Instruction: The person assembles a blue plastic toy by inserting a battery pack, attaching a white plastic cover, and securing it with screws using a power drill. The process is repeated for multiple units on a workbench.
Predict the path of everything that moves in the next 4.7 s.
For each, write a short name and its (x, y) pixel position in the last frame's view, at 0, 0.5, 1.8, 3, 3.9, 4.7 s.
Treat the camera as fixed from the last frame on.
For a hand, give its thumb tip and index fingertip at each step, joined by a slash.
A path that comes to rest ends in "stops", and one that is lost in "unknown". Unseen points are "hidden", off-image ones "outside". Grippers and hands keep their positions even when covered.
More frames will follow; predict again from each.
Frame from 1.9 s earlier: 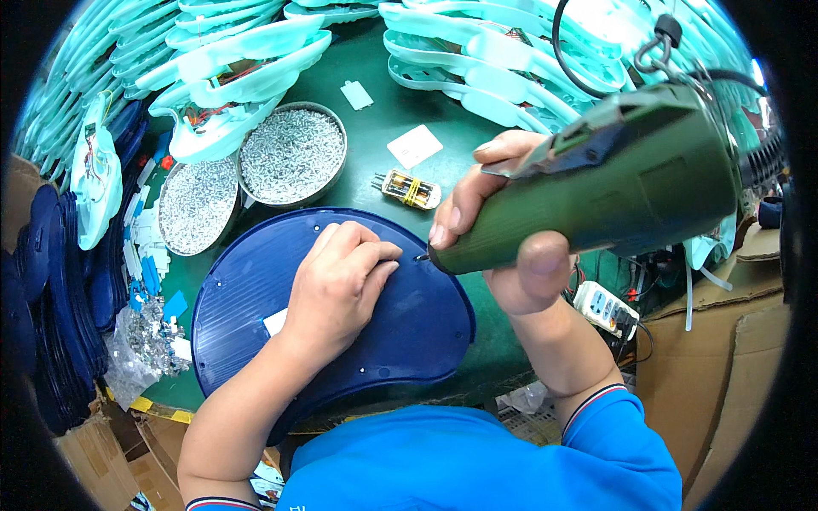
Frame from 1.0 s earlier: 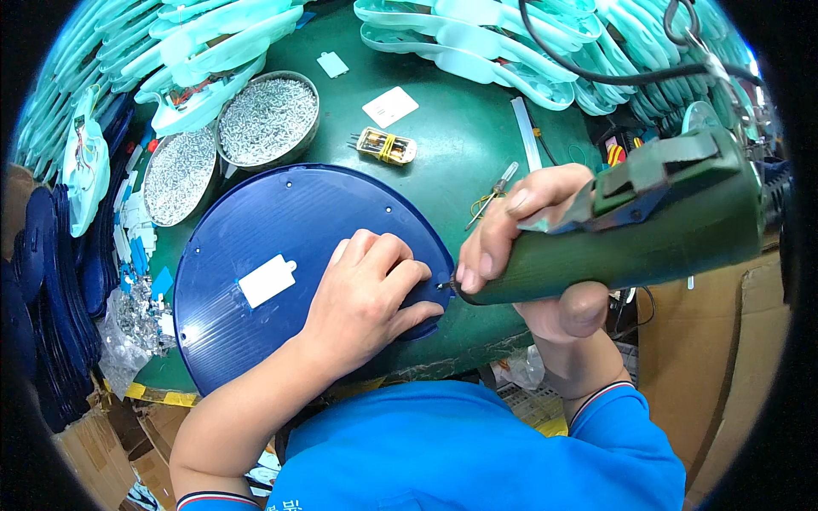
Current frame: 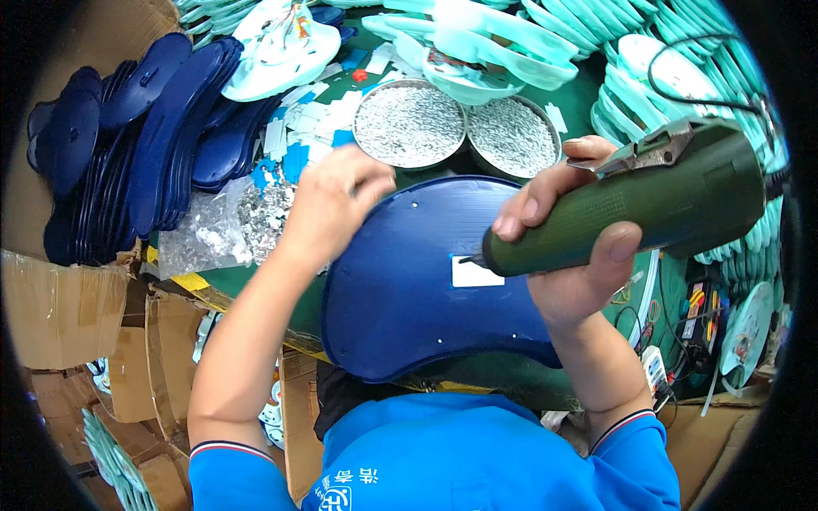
green electric screwdriver: (626, 204) (437, 184) (390, 252) (679, 226) (682, 242) (682, 242)
navy toy assembly with white battery lid: (441, 275) (441, 275) (441, 275) (251, 271) hidden hidden
navy curved back panel: (173, 128) (173, 128) (173, 128) (173, 128) (178, 121) (121, 173)
mint toy housing with wiring: (473, 38) (473, 38) (473, 38) (473, 38) (459, 17) (472, 271)
left hand: (383, 186)/(380, 178) (352, 278)/(348, 267) (357, 313)/(342, 306) (105, 342)/(115, 293) (172, 158)/(151, 140) (54, 152)/(106, 101)
right hand: (651, 239)/(554, 132) (438, 275)/(355, 129) (371, 358)/(312, 196) (692, 209)/(676, 194) (522, 35)/(525, 20) (546, 353)/(548, 341)

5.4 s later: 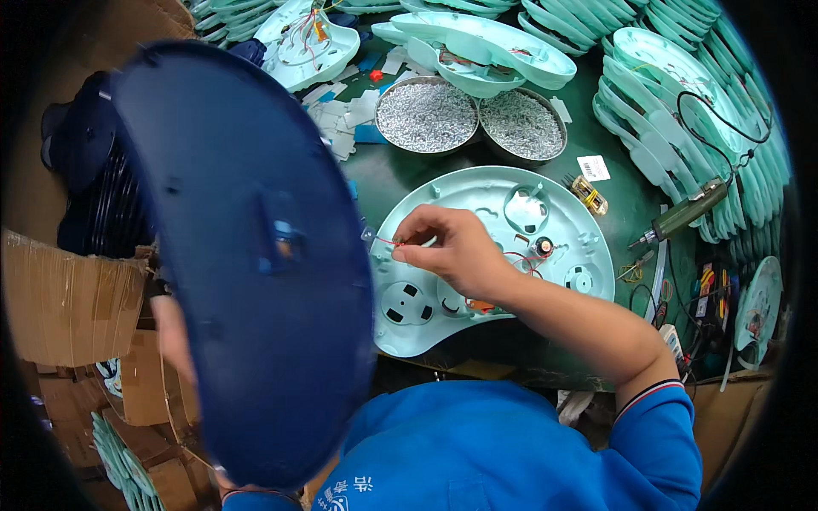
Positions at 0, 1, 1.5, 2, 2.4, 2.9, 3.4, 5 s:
navy curved back panel: (262, 262) (381, 250) (384, 252) (381, 253) (385, 249) (385, 260) (481, 237) (463, 207)
left hand: (183, 287)/(277, 215) (310, 280)/(395, 252) (304, 284)/(360, 239) (287, 304)/(365, 256) (287, 297)/(354, 247) (308, 291)/(354, 241) (478, 354)/(436, 247) (344, 194)/(343, 192)
right hand: (395, 258)/(403, 248) (434, 287)/(432, 271) (428, 314)/(430, 275) (442, 267)/(434, 249) (440, 280)/(431, 265) (434, 293)/(432, 274) (564, 273)/(480, 211) (551, 183)/(460, 192)

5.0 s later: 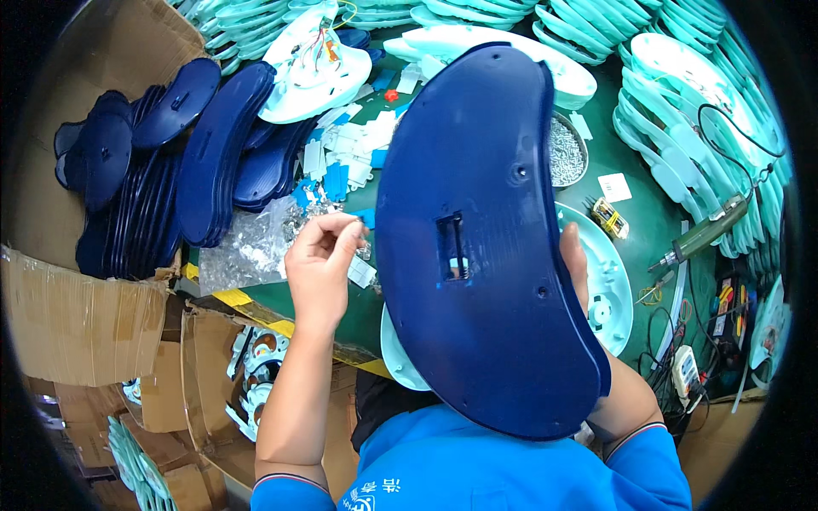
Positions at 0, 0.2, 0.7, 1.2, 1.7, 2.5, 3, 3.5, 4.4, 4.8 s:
navy curved back panel: (479, 243) (475, 256) (492, 260) (612, 209) (502, 216) (492, 223) (492, 223) (492, 223) (506, 284) (500, 286)
mint toy housing with wiring: (594, 281) (594, 281) (594, 281) (594, 281) (594, 281) (519, 320) (527, 319) (527, 319) hidden hidden
yellow-banded battery pack: (608, 218) (608, 218) (608, 218) (608, 218) (630, 187) (507, 197) (504, 202) (621, 186) (621, 218) (621, 218)
left hand: (360, 227)/(360, 226) (422, 250)/(420, 244) (443, 265)/(385, 175) (556, 354)/(562, 214) (481, 302)/(501, 259) (488, 342)/(506, 347) (524, 371)/(535, 371) (518, 372)/(522, 343) (392, 269)/(371, 283) (454, 223)/(417, 213)
right hand: (569, 218)/(477, 226) (556, 222)/(469, 236) (579, 246)/(481, 245) (536, 345)/(552, 183) (616, 192)/(629, 172) (500, 210)/(498, 179) (499, 214)/(494, 181) (613, 193)/(631, 199) (588, 279)/(616, 260) (540, 221)/(577, 216)

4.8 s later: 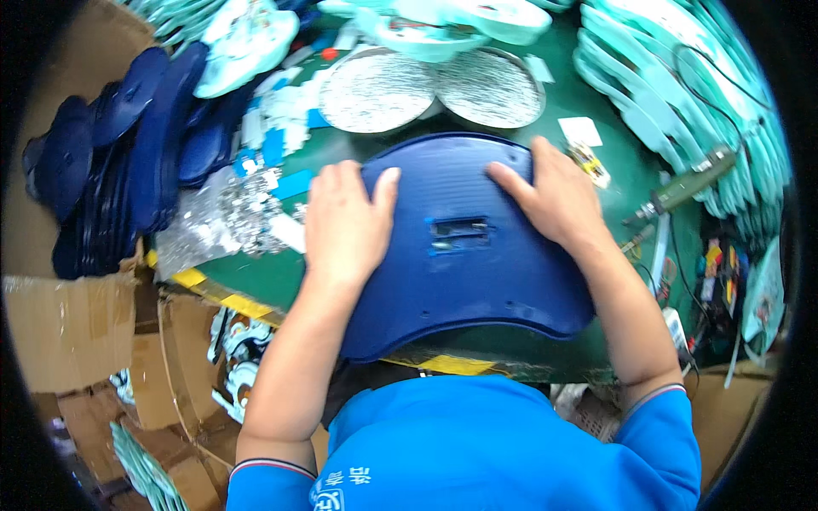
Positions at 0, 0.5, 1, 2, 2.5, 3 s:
green electric screwdriver: (690, 183) (690, 183) (690, 183) (690, 183) (690, 183) (710, 156)
light blue battery lid: (293, 184) (302, 184) (462, 225) (467, 235) (442, 246) (442, 246)
left hand: (392, 176)/(354, 170) (295, 193)/(299, 169) (451, 260)/(431, 231) (460, 258)/(472, 243) (485, 106)/(494, 103) (482, 102)/(482, 96)
right hand: (490, 168)/(536, 163) (513, 187)/(527, 140) (485, 233)/(476, 208) (551, 239)/(552, 201) (707, 200)/(688, 183) (718, 164)/(707, 139)

